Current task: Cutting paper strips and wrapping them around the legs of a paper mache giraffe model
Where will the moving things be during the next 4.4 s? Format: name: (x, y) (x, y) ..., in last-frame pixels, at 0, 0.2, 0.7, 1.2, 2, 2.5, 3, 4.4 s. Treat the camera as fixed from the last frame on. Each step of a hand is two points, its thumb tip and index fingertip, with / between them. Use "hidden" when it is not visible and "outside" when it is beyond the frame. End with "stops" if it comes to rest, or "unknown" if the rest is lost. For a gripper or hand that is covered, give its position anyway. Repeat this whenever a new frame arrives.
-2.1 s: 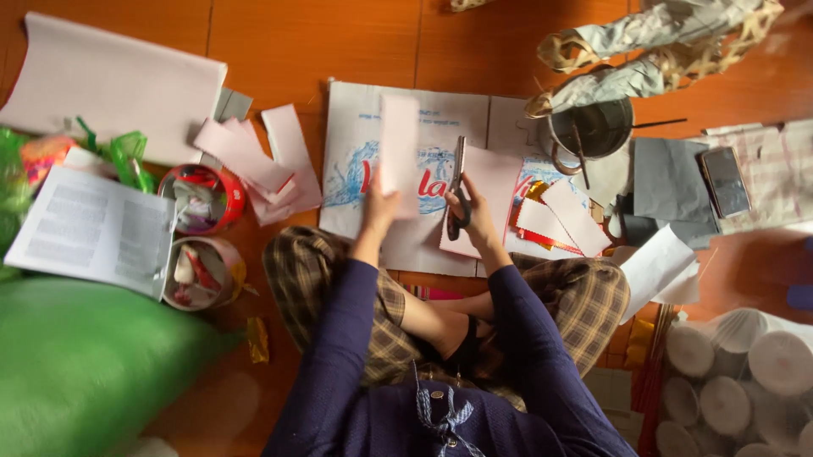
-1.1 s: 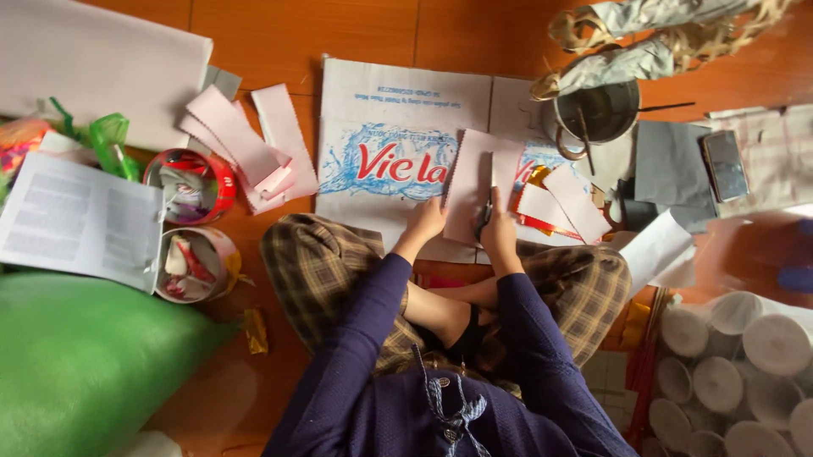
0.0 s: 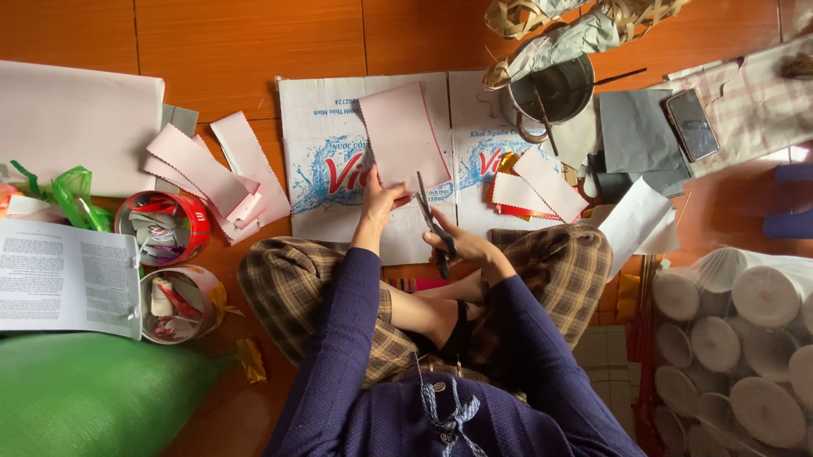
black-handled scissors: (433, 226) (430, 219) (426, 224) (425, 222) (434, 188) (433, 198) (440, 188) (441, 218)
wide folded pink paper: (404, 137) (408, 141) (410, 145) (412, 159) (425, 175) (428, 177) (424, 181) (438, 193)
left hand: (406, 183)/(374, 163) (406, 189)/(377, 166) (407, 192)/(378, 168) (413, 180)/(385, 167) (419, 206)/(398, 181) (422, 208)/(400, 186) (416, 216)/(397, 188) (441, 206)/(421, 198)
right hand: (420, 239)/(430, 209) (414, 229)/(427, 203) (408, 232)/(420, 209) (408, 228)/(422, 206) (422, 193)/(432, 180) (417, 193)/(432, 181) (427, 183)/(439, 169) (445, 208)/(446, 232)

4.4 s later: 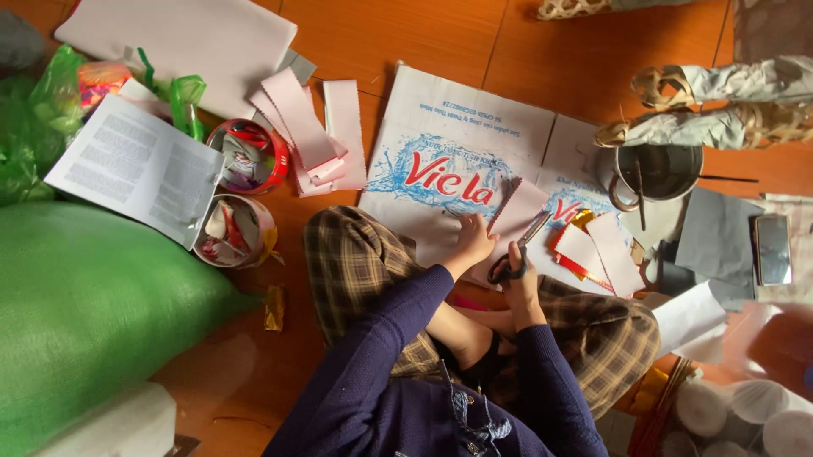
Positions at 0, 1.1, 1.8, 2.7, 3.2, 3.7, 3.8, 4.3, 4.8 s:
black-handled scissors: (518, 248) (511, 236) (555, 241) (670, 250) (718, 328) (638, 378) stops
wide folded pink paper: (511, 222) (317, 62) (284, 114) (284, 101) stops
long red and pink paper strip: hidden hidden (337, 117) (350, 121) (414, 133) (522, 238) (533, 249) (583, 311) (577, 430)
left hand: (500, 235)/(482, 220) (324, 98)/(295, 63) (349, 189)/(358, 159) (349, 158)/(348, 156) (415, 132)/(421, 131) (539, 244)/(543, 246) (553, 263)/(562, 260) (526, 303)/(533, 278) (499, 328)/(525, 327)
right hand: (514, 239)/(504, 261) (504, 225)/(522, 223) (538, 265)/(558, 233) (644, 261)/(675, 254) (690, 328)/(718, 329) (650, 350)/(674, 346) (620, 312)/(643, 298) (572, 309)/(579, 297) outside

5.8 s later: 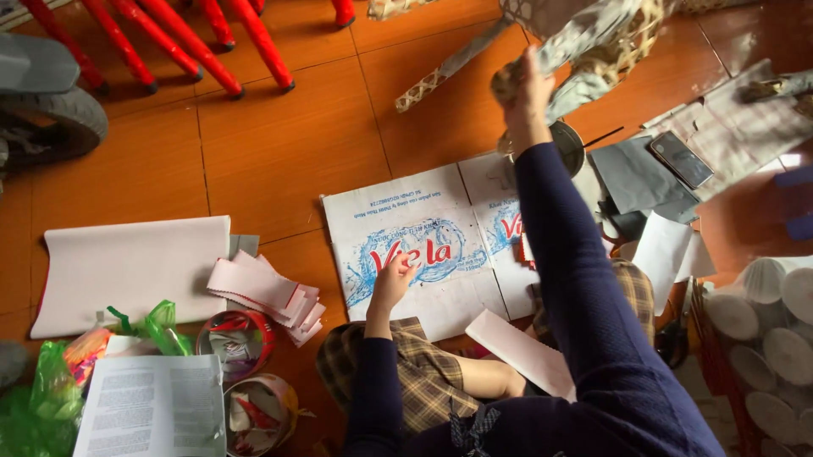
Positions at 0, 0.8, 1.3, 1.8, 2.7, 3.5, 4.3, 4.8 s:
paper mache and bamboo giraffe model: (584, 19) (436, 135) (398, 185) (365, 168) (397, 181) (430, 135) (413, 166) (404, 158)
left hand: (416, 267)/(411, 257) (358, 274)/(339, 275) (347, 292)/(343, 288) (353, 279)/(341, 282) (393, 277)/(394, 269) (398, 270)/(400, 268) (480, 289)/(465, 271) (460, 277)/(439, 258)
right hand: (529, 43)/(534, 61) (482, 234)/(470, 237) (477, 312)/(467, 317) (432, 270)/(429, 270) (465, 298)/(461, 296) (467, 252)/(464, 240) outside outside

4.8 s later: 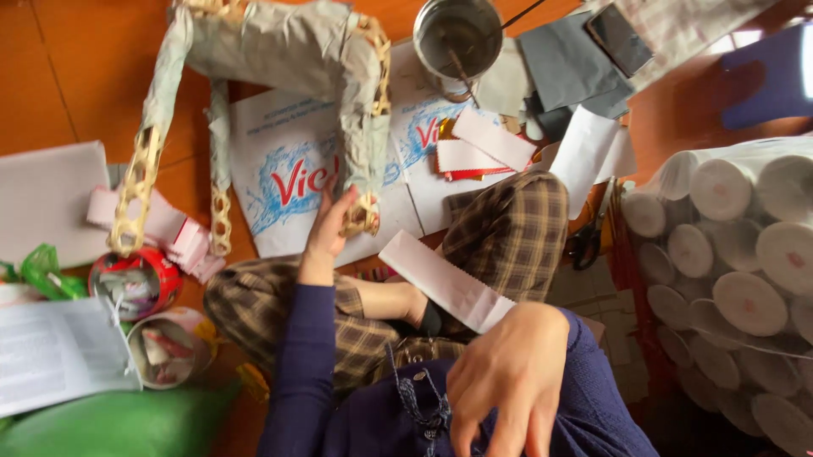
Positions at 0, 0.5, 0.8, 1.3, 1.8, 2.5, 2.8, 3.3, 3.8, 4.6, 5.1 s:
dark gray paper square: hidden (549, 93) (552, 90) (542, 73) (427, 215) (360, 237) (351, 229) (326, 213) (343, 212) (344, 208) (353, 205)
left hand: (354, 190)/(339, 171) (295, 189)/(295, 188) (306, 182)/(305, 179) (306, 182)/(310, 179) (392, 239)/(387, 240) (327, 228)/(328, 226) (324, 226)/(340, 221) (309, 221)/(348, 212) (364, 215)/(359, 211) (361, 211)/(357, 209) (355, 203)/(349, 199)
right hand: outside (541, 106)/(551, 93) (555, 100)/(555, 98) (536, 96)/(547, 102) (404, 267)/(407, 260) (387, 223)/(394, 217) (385, 218)/(391, 213) (363, 227)/(362, 225) (376, 234)/(381, 189) (366, 188)/(378, 188) (359, 170)/(375, 147)

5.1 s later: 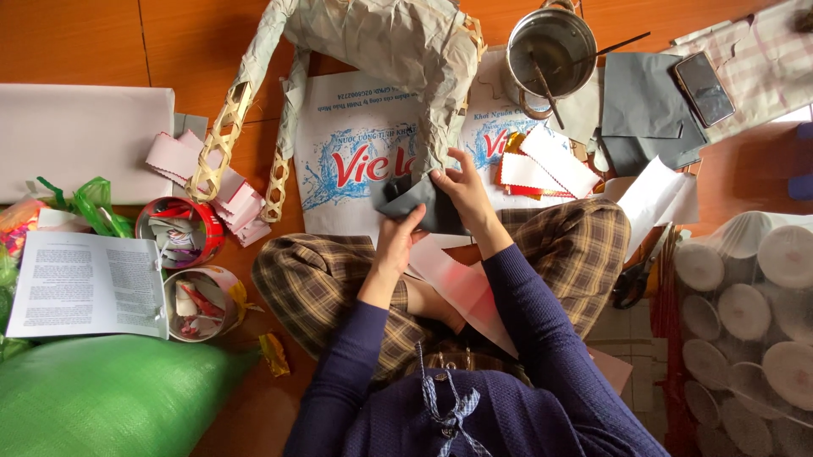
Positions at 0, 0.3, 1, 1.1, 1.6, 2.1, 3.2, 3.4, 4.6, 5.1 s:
long red and pink paper strip: (465, 289) (465, 289) (465, 289) (465, 289) (465, 289) (465, 289) (461, 263) (487, 255) (604, 128) (620, 102)
dark gray paper square: (419, 203) (434, 208) (442, 208) (444, 206) (437, 206) (429, 203) (422, 203) (420, 199) (426, 208) (422, 206)
left hand: (428, 202)/(416, 197) (436, 178)/(414, 167) (441, 176)/(422, 156) (445, 174)/(424, 154) (450, 178)/(430, 151) (446, 181)/(429, 151) (444, 177)/(431, 159) (448, 179)/(434, 158) (437, 177)/(423, 166) (443, 176)/(423, 164)
right hand: (431, 170)/(448, 151) (428, 173)/(442, 155) (452, 172)/(462, 150) (478, 183)/(492, 164) (445, 196)/(456, 209) (442, 196)/(446, 178) (447, 254)/(446, 226) (467, 232)/(467, 234) (509, 58)/(514, 54) (509, 103)/(505, 67)

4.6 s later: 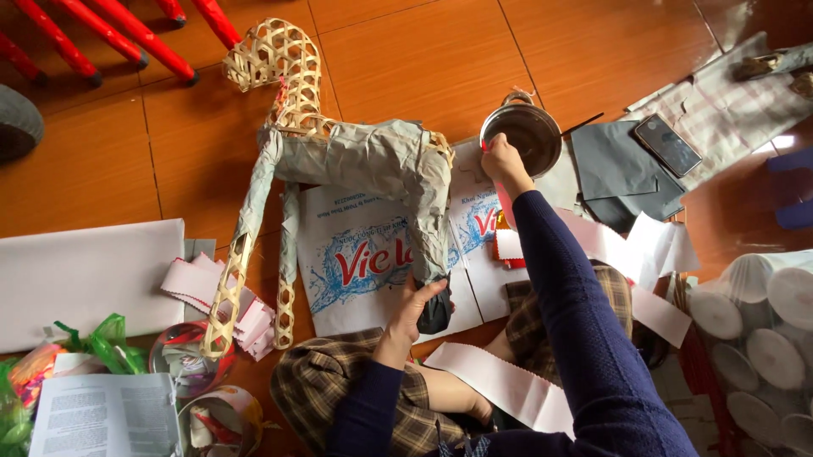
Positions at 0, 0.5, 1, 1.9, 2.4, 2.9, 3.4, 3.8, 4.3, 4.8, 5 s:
long red and pink paper strip: (591, 241) (589, 250) (530, 288) (518, 287) (511, 285) (510, 286) (510, 285) (509, 287) (507, 283) (528, 277) (527, 277)
dark gray paper square: (434, 308) (430, 311) (425, 328) (430, 328) (425, 328) (426, 331) (427, 329) (431, 329) (432, 325) stops
left hand: (440, 278)/(425, 266) (445, 282)/(424, 266) (389, 267)/(424, 283) (424, 308)/(414, 301) (419, 303)/(408, 293) (420, 306)/(409, 294) (423, 306)/(411, 295) (428, 304)/(417, 295) (430, 299)/(416, 289) (428, 294)/(419, 288) (419, 293)/(417, 292)
right hand: (486, 154)/(491, 149) (495, 201)/(485, 171) (427, 323)/(409, 312) (458, 166)/(455, 144) (442, 160)/(444, 152) (444, 162)/(442, 156) (443, 166)/(448, 164) (443, 162)/(440, 162) (484, 188)/(482, 191) (460, 324)/(442, 346) (474, 299)/(477, 309)

